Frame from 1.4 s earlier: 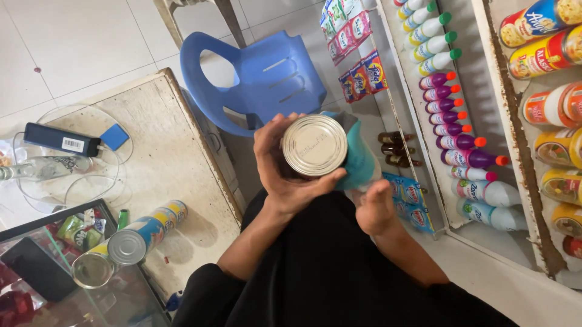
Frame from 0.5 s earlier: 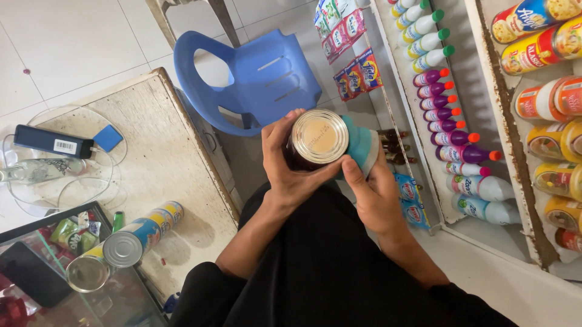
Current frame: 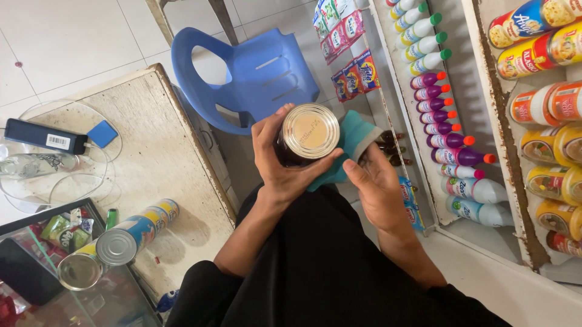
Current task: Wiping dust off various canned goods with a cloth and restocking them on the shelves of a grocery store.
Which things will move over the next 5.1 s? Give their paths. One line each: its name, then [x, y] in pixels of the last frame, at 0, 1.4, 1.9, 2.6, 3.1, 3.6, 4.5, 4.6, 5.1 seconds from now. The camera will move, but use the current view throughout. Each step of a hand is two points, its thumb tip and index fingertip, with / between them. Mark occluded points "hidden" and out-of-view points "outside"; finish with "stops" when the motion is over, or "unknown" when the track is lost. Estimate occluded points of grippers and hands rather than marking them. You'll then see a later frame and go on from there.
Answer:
brown Alpine milk can: [306, 136] [320, 139] [337, 146] [337, 141] [345, 149] [368, 148] [355, 148] [358, 154] [335, 147]
teal and grey cloth: [350, 147] [349, 152] [365, 142] [339, 105] [362, 141] [384, 174] [366, 167] [367, 173] [355, 168]
left hand: [338, 147]/[280, 108] [343, 163]/[297, 100] [355, 176]/[317, 106] [365, 164]/[326, 99] [358, 182]/[340, 105] [356, 204]/[349, 119] [344, 203]/[331, 102] [347, 230]/[333, 106] [331, 152]/[326, 97]
right hand: [343, 166]/[350, 129] [323, 173]/[360, 123] [338, 175]/[381, 130] [345, 165]/[371, 124] [341, 166]/[374, 124] [399, 151]/[376, 115] [349, 174]/[396, 119] [351, 180]/[402, 129] [339, 191]/[362, 138]

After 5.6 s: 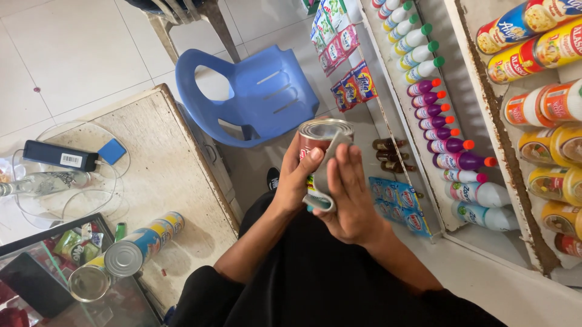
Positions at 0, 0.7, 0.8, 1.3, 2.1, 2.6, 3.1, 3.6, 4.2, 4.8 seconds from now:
brown Alpine milk can: [321, 153] [328, 156] [332, 161] [328, 155] [327, 156] [322, 153] [331, 157] [339, 169] [335, 169] [330, 161]
teal and grey cloth: [326, 177] [337, 182] [344, 181] [341, 179] [338, 180] [332, 176] [342, 178] [354, 174] [349, 177] [344, 176]
left hand: [319, 151]/[323, 120] [330, 164]/[329, 124] [332, 168]/[335, 134] [312, 147]/[321, 118] [323, 152]/[320, 125] [309, 142]/[315, 121] [324, 155]/[324, 128] [342, 164]/[343, 146] [331, 153]/[337, 146] [322, 142]/[329, 133]
right hand: [311, 210]/[327, 160] [327, 210]/[358, 149] [341, 196]/[377, 141] [319, 193]/[362, 139] [340, 180]/[360, 136] [323, 189]/[348, 142] [337, 184]/[374, 136] [353, 176]/[386, 130] [356, 174]/[374, 128] [347, 176]/[363, 132]

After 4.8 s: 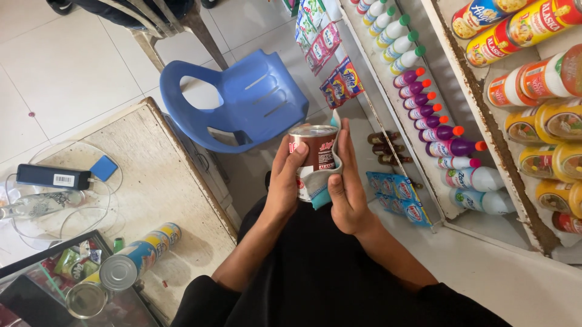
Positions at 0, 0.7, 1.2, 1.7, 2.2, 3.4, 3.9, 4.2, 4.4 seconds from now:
brown Alpine milk can: [314, 162] [312, 163] [311, 162] [312, 162] [305, 150] [305, 155] [307, 157] [313, 163] [315, 162]
teal and grey cloth: [327, 174] [326, 176] [324, 175] [325, 175] [315, 179] [316, 178] [318, 180] [323, 180] [325, 179]
left hand: [302, 143]/[311, 134] [304, 145]/[310, 132] [302, 144]/[308, 132] [301, 146]/[302, 125] [282, 138]/[289, 122] [282, 138]/[294, 125] [302, 148]/[302, 130] [314, 157]/[313, 140] [316, 155]/[314, 135]

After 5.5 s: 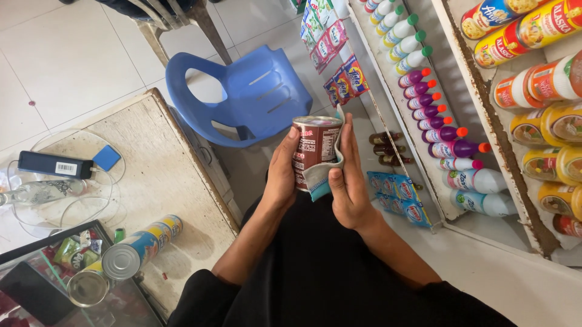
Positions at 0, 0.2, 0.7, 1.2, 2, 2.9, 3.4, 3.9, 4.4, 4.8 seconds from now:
brown Alpine milk can: [316, 153] [313, 153] [318, 152] [318, 152] [319, 149] [299, 142] [311, 154] [299, 143] [310, 151] [303, 143]
teal and grey cloth: [326, 172] [323, 172] [326, 170] [326, 171] [331, 161] [309, 172] [323, 156] [310, 172] [321, 165] [313, 171]
left hand: [292, 131]/[310, 129] [288, 129]/[302, 125] [296, 127]/[311, 122] [307, 138]/[313, 127] [315, 137]/[313, 118] [280, 126]/[288, 113] [296, 135]/[306, 123] [278, 128]/[291, 121] [295, 134]/[304, 123] [285, 125]/[294, 114]
right hand: [331, 168]/[345, 123] [328, 168]/[341, 124] [332, 166]/[347, 122] [333, 166]/[346, 123] [329, 160]/[352, 116] [304, 176]/[325, 125] [318, 157]/[339, 104] [313, 170]/[326, 121] [321, 161]/[340, 112] [311, 172]/[329, 124]

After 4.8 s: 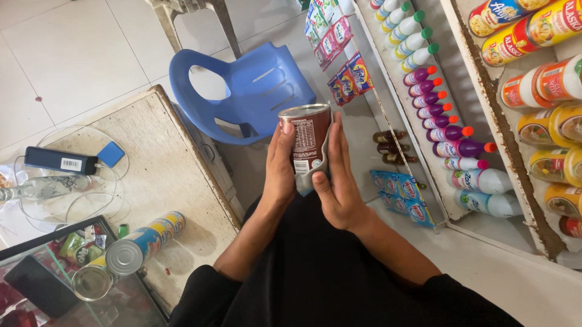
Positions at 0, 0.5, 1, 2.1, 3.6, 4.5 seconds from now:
brown Alpine milk can: [306, 142] [317, 155] [307, 148] [322, 148] [414, 116] [440, 22]
teal and grey cloth: [315, 171] [327, 153] [317, 164] [331, 174] [444, 165] [353, 145]
left hand: [288, 123]/[297, 112] [312, 138]/[316, 122] [295, 132]/[303, 118] [303, 126]/[316, 117] [408, 92]/[419, 107] [447, 45]/[450, 5]
right hand: [313, 171]/[332, 123] [322, 156]/[351, 105] [311, 161]/[335, 112] [330, 167]/[352, 121] [472, 162]/[455, 144] [380, 140]/[369, 136]

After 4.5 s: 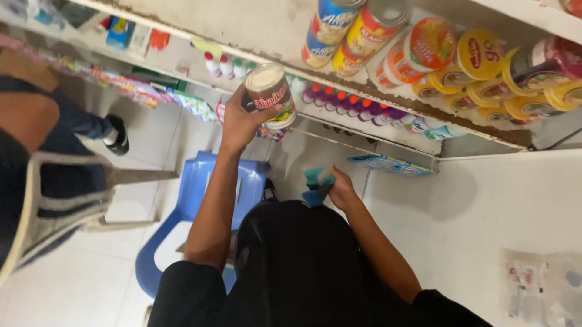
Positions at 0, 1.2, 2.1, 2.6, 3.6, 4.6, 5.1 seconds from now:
brown Alpine milk can: [271, 96] [260, 65] [258, 57] [257, 57] [269, 56] stops
teal and grey cloth: [317, 185] [300, 234] [296, 229] [297, 227] [329, 206] outside outside
left hand: [287, 111]/[265, 83] [260, 87]/[257, 48] [255, 80]/[254, 41] [253, 80]/[254, 43] [263, 130]/[231, 108] outside outside
right hand: [332, 164]/[322, 167] [315, 227]/[306, 231] [313, 226]/[305, 230] [314, 224]/[306, 229] [340, 194]/[340, 194] outside outside

